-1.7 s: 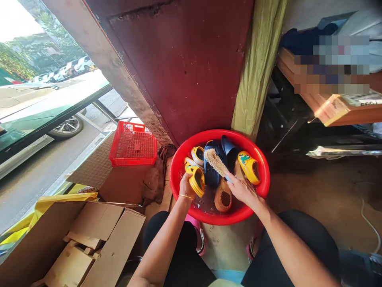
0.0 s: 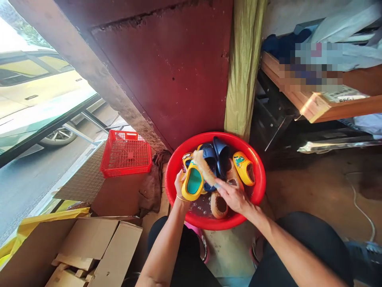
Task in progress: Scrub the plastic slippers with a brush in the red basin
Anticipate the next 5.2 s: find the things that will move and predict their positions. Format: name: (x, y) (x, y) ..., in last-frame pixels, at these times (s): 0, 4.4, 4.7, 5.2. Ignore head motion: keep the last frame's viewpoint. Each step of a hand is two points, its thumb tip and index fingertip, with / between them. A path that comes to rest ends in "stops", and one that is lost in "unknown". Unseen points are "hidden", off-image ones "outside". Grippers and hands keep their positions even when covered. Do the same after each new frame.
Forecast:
scrub brush: (205, 170) (238, 143) (246, 144) (238, 172)
yellow child's clog with teal insole: (193, 181) (216, 169) (239, 165) (240, 177)
beige plastic sandal: (234, 179) (234, 179) (234, 179) (238, 195)
left hand: (187, 173)/(195, 171) (213, 175)/(209, 166) (234, 168)/(226, 159) (246, 193)/(229, 176)
right hand: (222, 188)/(216, 178) (247, 168)/(245, 157) (255, 171)/(253, 157) (256, 188)/(248, 177)

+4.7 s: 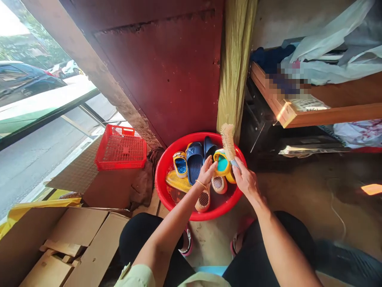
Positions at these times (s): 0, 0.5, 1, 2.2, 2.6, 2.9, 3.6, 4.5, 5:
scrub brush: (229, 144) (223, 170) (231, 160) (215, 170) (210, 167) (218, 171) (206, 181) (206, 172) (187, 181)
yellow child's clog with teal insole: (221, 163) (214, 176) stops
beige plastic sandal: (219, 183) (219, 188) hidden (192, 184) (189, 181) (190, 178) (197, 178) (194, 173) (199, 174)
left hand: (217, 165)/(212, 158) (229, 190)/(216, 174) unknown
right hand: (235, 168)/(235, 157) (236, 185)/(231, 175) (239, 177)/(237, 167) (225, 192)/(223, 180) (220, 188)/(219, 177) (226, 194)/(224, 184) (207, 187)/(204, 187) (219, 189)/(216, 179) (207, 194)/(200, 185)

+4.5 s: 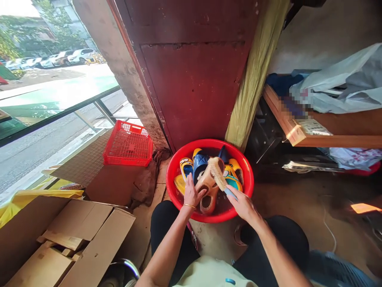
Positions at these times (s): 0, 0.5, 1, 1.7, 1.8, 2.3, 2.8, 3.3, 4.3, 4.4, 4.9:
scrub brush: (219, 177) (197, 183) (198, 182) (202, 177) (216, 168) (227, 168) (255, 170) (246, 171) (211, 174) (197, 185) (215, 165)
beige plastic sandal: (208, 176) (211, 178) (211, 176) (212, 176) (208, 180) (209, 181) (225, 159) (237, 174) stops
beige plastic sandal: (208, 201) (208, 201) (208, 201) (208, 201) (208, 201) (208, 201) (208, 201) (213, 197) (203, 188) (203, 189) (207, 190)
left hand: (207, 191)/(197, 176) (197, 187)/(197, 188) (200, 191)/(197, 187) (199, 190)/(198, 186) (200, 190)/(198, 186) (201, 196)/(198, 188) (222, 178)/(218, 168) (222, 195)/(216, 185) (199, 192)/(202, 182) (199, 195)/(202, 185) (204, 199)/(202, 184)
right hand: (231, 194)/(227, 185) (216, 198)/(209, 188) (214, 199)/(208, 189) (216, 194)/(212, 184) (222, 187)/(221, 176) (232, 187)/(231, 176) (253, 188)/(254, 182) (246, 193)/(246, 184) (222, 197)/(219, 186) (220, 195)/(215, 184) (223, 186)/(221, 176)

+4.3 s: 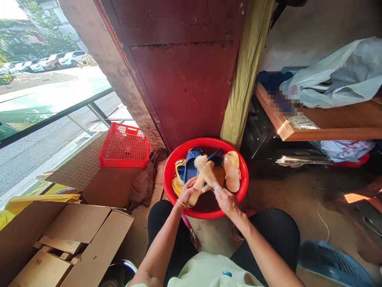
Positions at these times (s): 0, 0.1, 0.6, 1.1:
scrub brush: (207, 172) (192, 183) (210, 163) (213, 166)
beige plastic sandal: (199, 186) (199, 187) (203, 188) (207, 183)
left hand: (195, 190)/(198, 180) (195, 193)/(197, 183) (200, 197)/(198, 182) (199, 203)/(200, 184)
right hand: (217, 194)/(215, 183) (215, 192)/(210, 182) (219, 183)/(216, 173) (222, 184)/(219, 174)

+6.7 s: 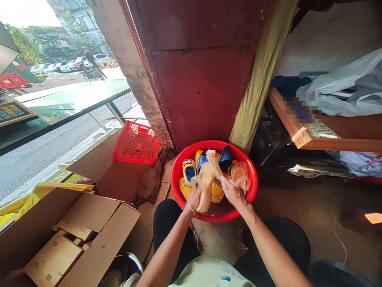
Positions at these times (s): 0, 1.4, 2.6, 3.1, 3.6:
scrub brush: (215, 166) (224, 179) (239, 175) (235, 174) (234, 173)
beige plastic sandal: (205, 187) hidden (227, 178) stops
right hand: (225, 186)/(221, 179) (233, 197)/(229, 189) (243, 194)/(241, 185) (242, 197)/(240, 186) (238, 193)/(236, 183)

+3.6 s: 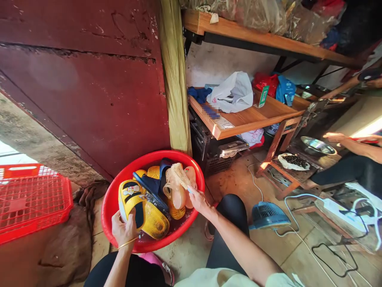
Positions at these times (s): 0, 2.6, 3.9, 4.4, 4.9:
scrub brush: (181, 178) (162, 185) (163, 197) (158, 209) (159, 204)
right hand: (190, 196)/(186, 187) (172, 206)/(168, 197) (177, 210)/(171, 201) (179, 216)/(171, 209) (180, 214)/(172, 205)

